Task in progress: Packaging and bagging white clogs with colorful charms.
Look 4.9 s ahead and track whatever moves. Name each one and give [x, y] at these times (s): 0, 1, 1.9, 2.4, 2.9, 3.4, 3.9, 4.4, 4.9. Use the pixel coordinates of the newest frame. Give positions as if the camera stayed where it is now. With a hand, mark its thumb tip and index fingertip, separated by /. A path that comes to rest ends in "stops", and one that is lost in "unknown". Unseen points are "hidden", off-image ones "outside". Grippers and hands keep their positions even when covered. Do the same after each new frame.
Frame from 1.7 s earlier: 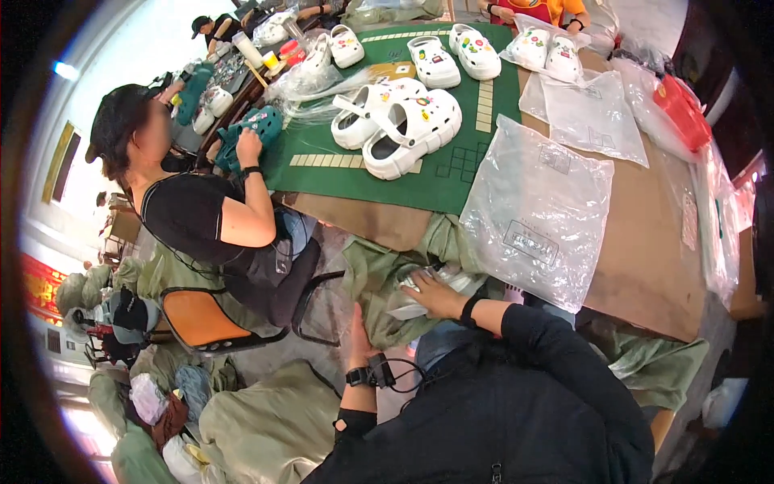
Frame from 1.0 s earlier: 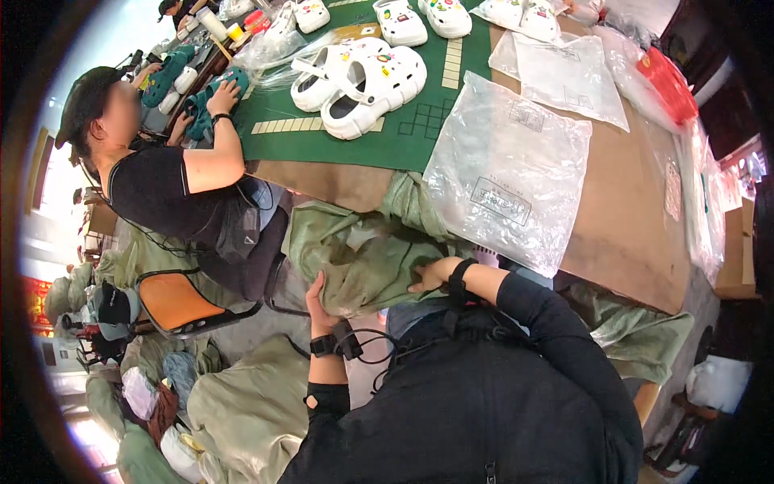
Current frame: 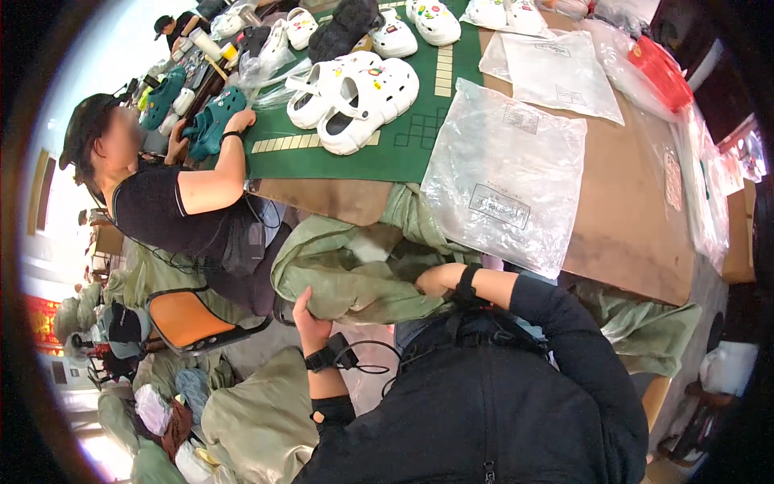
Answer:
pair of white clogs with charms: [354, 99] [354, 99] [354, 99] [354, 99] [354, 99] [358, 98] [356, 98] [371, 129] [350, 105]
green woven sack: [357, 269] [397, 274] stops
clear printed plastic bag: [505, 175] [505, 175] [505, 175] [505, 175] [504, 173] [503, 174] [494, 173] [504, 173] [449, 139]
left hand: [314, 295]/[313, 283] [348, 242]/[332, 218] [373, 238]/[352, 213] [375, 233]/[361, 208] [357, 133]/[331, 108] [345, 96]/[313, 75] [340, 103]/[324, 93] [334, 144]/[331, 135] [306, 141]/[299, 117]
right hand: [427, 292]/[423, 290] [397, 232]/[405, 203] [393, 227]/[398, 189] [438, 239]/[438, 202] [487, 241]/[493, 205] [487, 238]/[493, 205] [482, 238]/[484, 207] [510, 217]/[503, 194] [468, 194]/[458, 174]

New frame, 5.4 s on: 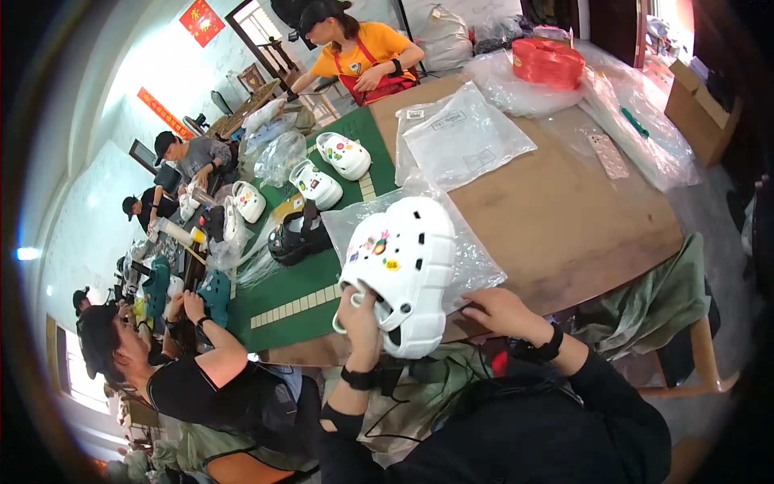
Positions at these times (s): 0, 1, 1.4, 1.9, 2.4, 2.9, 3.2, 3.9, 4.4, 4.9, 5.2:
pair of white clogs with charms: [399, 271] [428, 261] [428, 261] [428, 261] [428, 261] [428, 261] [425, 267] [437, 240] [444, 234] [478, 231] [517, 239]
clear printed plastic bag: [417, 242] [392, 245] [392, 245] [392, 245] [392, 245] [392, 245] [392, 245] [392, 245] [402, 247] [408, 251] [411, 243]
left hand: [375, 288]/[371, 286] [510, 318]/[510, 308] [513, 326]/[513, 319] [509, 323]/[512, 307] [364, 264]/[377, 256] [398, 292]/[386, 283] [411, 287]/[378, 276] [430, 295]/[413, 281] [447, 308]/[415, 287] [447, 321]/[436, 299] [443, 315]/[434, 294]
right hand: [468, 311]/[465, 296] [425, 259]/[421, 244] [430, 248]/[425, 241] [433, 235]/[428, 231] [418, 333]/[406, 318] [425, 335]/[415, 323] [428, 278]/[420, 253] [435, 242]/[436, 224] [452, 229]/[443, 211] [519, 230]/[511, 206] [550, 241]/[537, 222]

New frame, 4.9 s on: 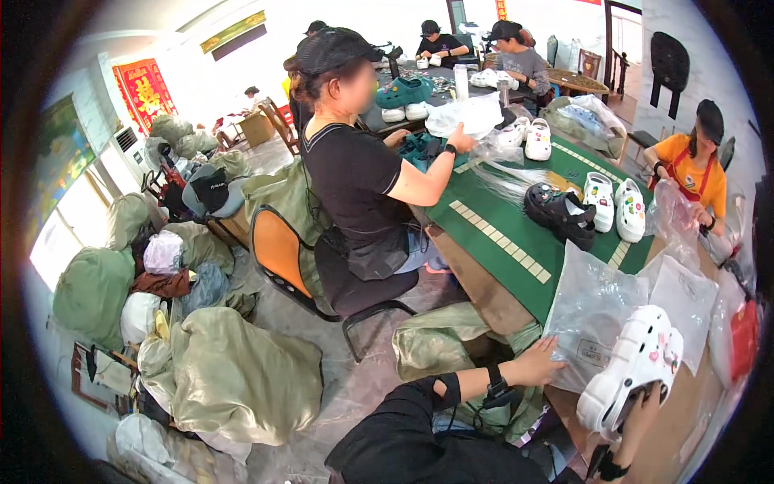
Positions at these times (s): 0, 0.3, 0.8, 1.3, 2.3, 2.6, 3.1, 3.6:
pair of white clogs with charms: [631, 367] [628, 400] [622, 401] [627, 399] [584, 422] [570, 426] [580, 419] [599, 407]
clear printed plastic bag: [593, 317] [599, 315] [595, 317] [601, 314] [615, 321] [618, 321] [620, 323] [632, 322]
left hand: [550, 381]/[565, 362] [552, 375]/[567, 358] [551, 371]/[564, 360] [548, 369]/[566, 358] [554, 344]/[562, 332] [560, 334]/[567, 323] [557, 346]/[573, 331] [560, 359]/[585, 343]
right hand: [642, 398]/[657, 381] [633, 427]/[646, 408] [623, 417]/[632, 405] [617, 406]/[646, 404] [593, 450]/[600, 432] [579, 449]/[586, 439] [585, 436]/[591, 431] [600, 424]/[608, 421]

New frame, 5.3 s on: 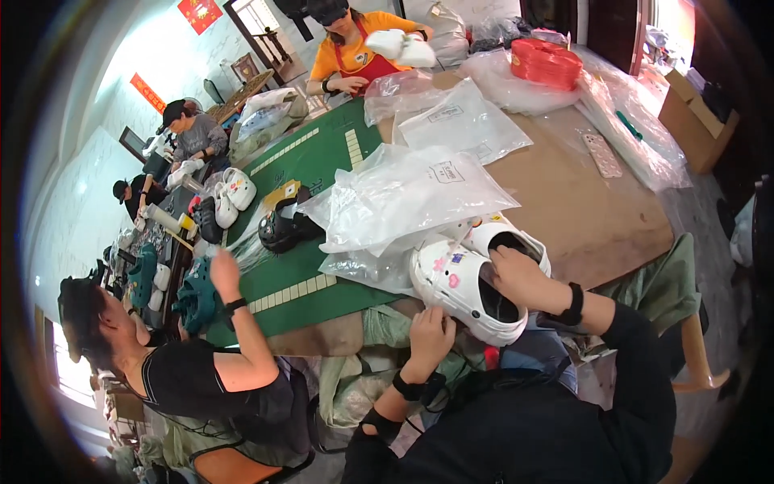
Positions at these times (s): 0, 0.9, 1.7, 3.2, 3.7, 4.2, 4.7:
frosted printed plastic bags: [417, 194] [416, 131] [361, 200] [357, 137] [367, 124] [415, 98] [359, 151]
crumpled clear plastic bag: [333, 212] [370, 211] [376, 260] [362, 243] [348, 235] [298, 278] [345, 308]
left hand: [448, 316]/[443, 317] [360, 245]/[344, 232] [359, 281]/[359, 266] [359, 289]/[336, 262] [308, 244]/[303, 228] [296, 260]/[304, 244] [300, 292]/[304, 283]
right hand: [490, 271]/[497, 259] [450, 98]/[454, 103] [424, 221]/[415, 222] [408, 137]/[399, 128] [435, 106]/[427, 93] [468, 83]/[460, 65] [428, 163]/[400, 161]

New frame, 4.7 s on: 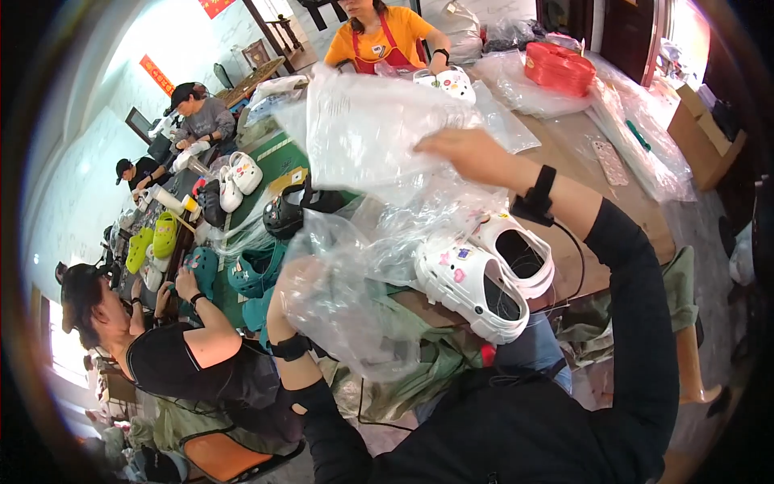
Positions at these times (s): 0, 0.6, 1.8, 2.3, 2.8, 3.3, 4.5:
frosted printed plastic bags: [381, 136] [408, 191] [397, 119] [277, 115] [277, 115] [277, 115] hidden
crumpled clear plastic bag: [348, 296] [387, 324] [381, 337] [410, 312] [410, 308] [409, 307] [414, 295]
black clogs: [296, 211] [296, 211] [296, 211] [296, 211] [297, 213] [297, 213] [342, 186]
white tissue sheet: hidden hidden [300, 198] [300, 198] [303, 197] [300, 197] [326, 149]
left hand: [304, 277]/[308, 269] [358, 305]/[366, 304] [340, 298]/[349, 300] [384, 279]/[377, 261] [394, 280]/[388, 260] [393, 280]/[385, 261] [386, 283]/[385, 251]
right hand: [442, 156]/[414, 151] [423, 233]/[419, 220] [441, 124]/[437, 123] [327, 168]/[320, 164] [312, 193]/[315, 191] [308, 191]/[307, 188] [322, 122]/[312, 112]

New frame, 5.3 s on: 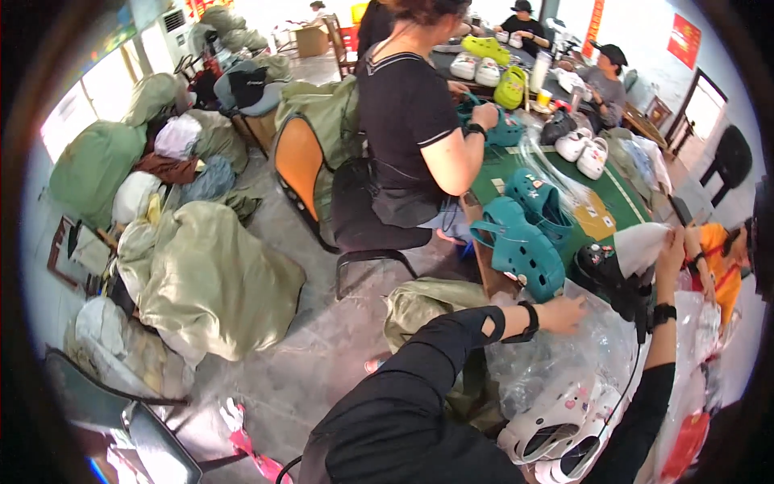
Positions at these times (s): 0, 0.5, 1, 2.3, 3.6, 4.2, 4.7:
crumpled clear plastic bag: [544, 357] [577, 328] [627, 294] [621, 282] stops
black clogs: [608, 276] [610, 312] stops
white tissue sheet: [641, 247] [638, 237] [718, 290] [635, 426] [592, 394] [628, 441] [694, 438]
left hand: [577, 329]/[590, 309] [592, 290]/[586, 276] [627, 232]/[623, 241] [621, 411]/[622, 404] [573, 328]/[591, 302] [555, 386]/[574, 374] [541, 400]/[566, 385]

